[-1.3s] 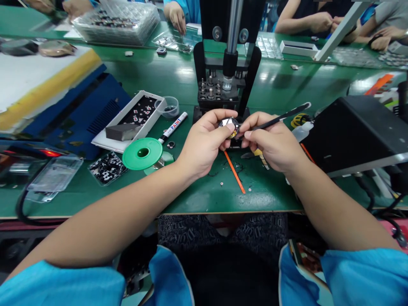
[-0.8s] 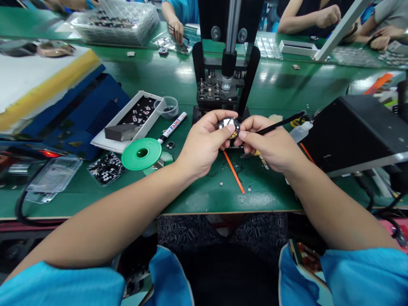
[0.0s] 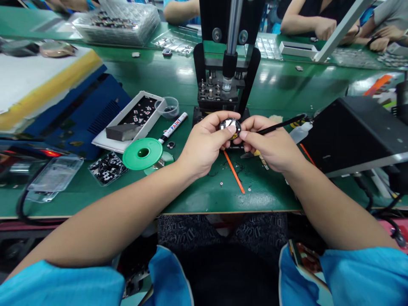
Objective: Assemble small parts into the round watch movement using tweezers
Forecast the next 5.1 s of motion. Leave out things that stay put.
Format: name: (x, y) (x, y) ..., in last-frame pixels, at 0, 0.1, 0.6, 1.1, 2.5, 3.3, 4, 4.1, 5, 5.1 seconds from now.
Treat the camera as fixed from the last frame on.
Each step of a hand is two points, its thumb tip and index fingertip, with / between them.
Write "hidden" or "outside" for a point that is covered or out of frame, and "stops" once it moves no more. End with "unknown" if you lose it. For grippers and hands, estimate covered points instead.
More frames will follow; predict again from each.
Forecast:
round watch movement: (230, 128) (231, 129) (232, 130) (236, 131) (244, 128) stops
black tweezers: (275, 127) (276, 126) (280, 124) (281, 125) (291, 124) (293, 127) (297, 126) (297, 127) stops
left hand: (236, 129)/(239, 117) (237, 129)/(240, 118) (241, 131)/(240, 120) (238, 130)/(241, 123) (238, 133)/(245, 123) (237, 132)/(245, 128) (242, 135)/(248, 125) (241, 135)/(248, 128) (240, 133)/(249, 128) (238, 132)/(248, 128)
right hand: (237, 136)/(240, 134) (238, 134)/(240, 134) (238, 129)/(242, 131) (239, 128)/(243, 131) (246, 112)/(252, 127) stops

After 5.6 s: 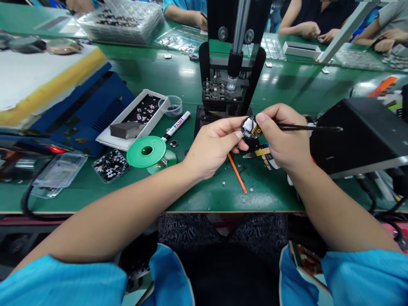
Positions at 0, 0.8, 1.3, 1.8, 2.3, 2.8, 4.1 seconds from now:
left hand: (245, 133)/(253, 123) (243, 130)/(252, 125) (239, 129)/(247, 130) stops

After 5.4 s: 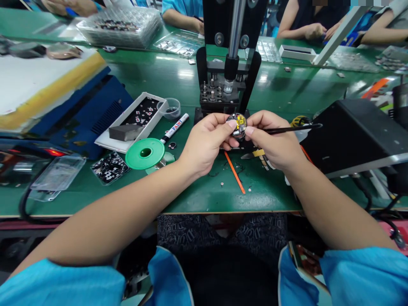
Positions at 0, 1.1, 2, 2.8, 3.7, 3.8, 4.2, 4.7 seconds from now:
black tweezers: (286, 129) (283, 129) (283, 130) (280, 135) (279, 128) (279, 128) (280, 128) (274, 136)
left hand: (240, 120)/(234, 123) (242, 122)/(239, 124) (244, 126)/(237, 124) (247, 131)/(238, 127) (239, 126)/(235, 127) (239, 126)/(235, 127) (239, 128)/(235, 127) (237, 135)/(236, 133)
right hand: (239, 129)/(247, 132) (240, 129)/(245, 133) (242, 136)/(246, 135) (244, 135)/(250, 140) (242, 132)/(243, 135) (241, 132)/(243, 134) (242, 132)/(244, 135) (244, 136)/(246, 140)

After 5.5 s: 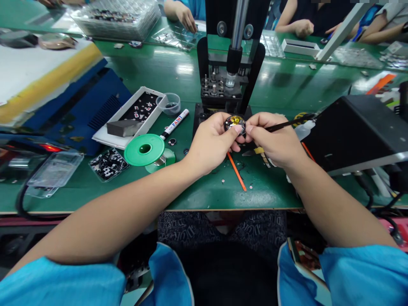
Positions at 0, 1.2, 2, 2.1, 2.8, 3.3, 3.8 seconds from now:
black tweezers: (282, 125) (277, 133) (282, 126) (282, 126) (271, 137) (281, 129) (281, 128)

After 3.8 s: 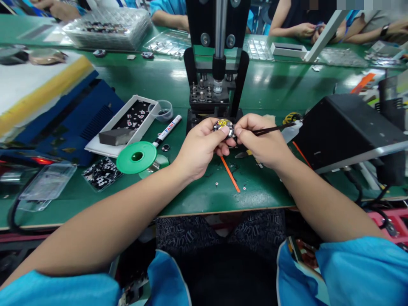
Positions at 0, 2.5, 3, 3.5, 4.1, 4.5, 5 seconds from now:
round watch movement: (224, 128) (247, 103) (244, 107) (235, 121) (238, 127) (228, 132) (229, 132)
black tweezers: (267, 130) (266, 105) (264, 107) (263, 122) (271, 127) (257, 132) (256, 131)
right hand: (233, 132)/(235, 137) (248, 95)/(257, 113) (243, 99)/(253, 115) (236, 113)/(245, 126) (236, 124)/(245, 133) (232, 126)/(238, 136) (231, 127)/(237, 134)

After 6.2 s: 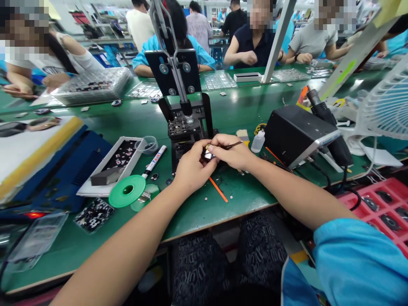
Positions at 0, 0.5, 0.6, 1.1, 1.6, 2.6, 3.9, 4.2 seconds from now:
round watch movement: (208, 153) (200, 155) (196, 154) (201, 157) (200, 155) (202, 156) (204, 160) (205, 159)
left hand: (215, 159)/(213, 144) (206, 164)/(204, 144) (205, 163)/(202, 143) (208, 164)/(207, 146) (209, 162)/(206, 147) (209, 162)/(206, 146) (211, 165)/(210, 149) (211, 164)/(209, 149)
right hand: (207, 149)/(214, 153) (218, 121)/(210, 147) (221, 119)/(211, 148) (216, 124)/(212, 154) (205, 145)/(216, 149) (205, 156)/(211, 155) stops

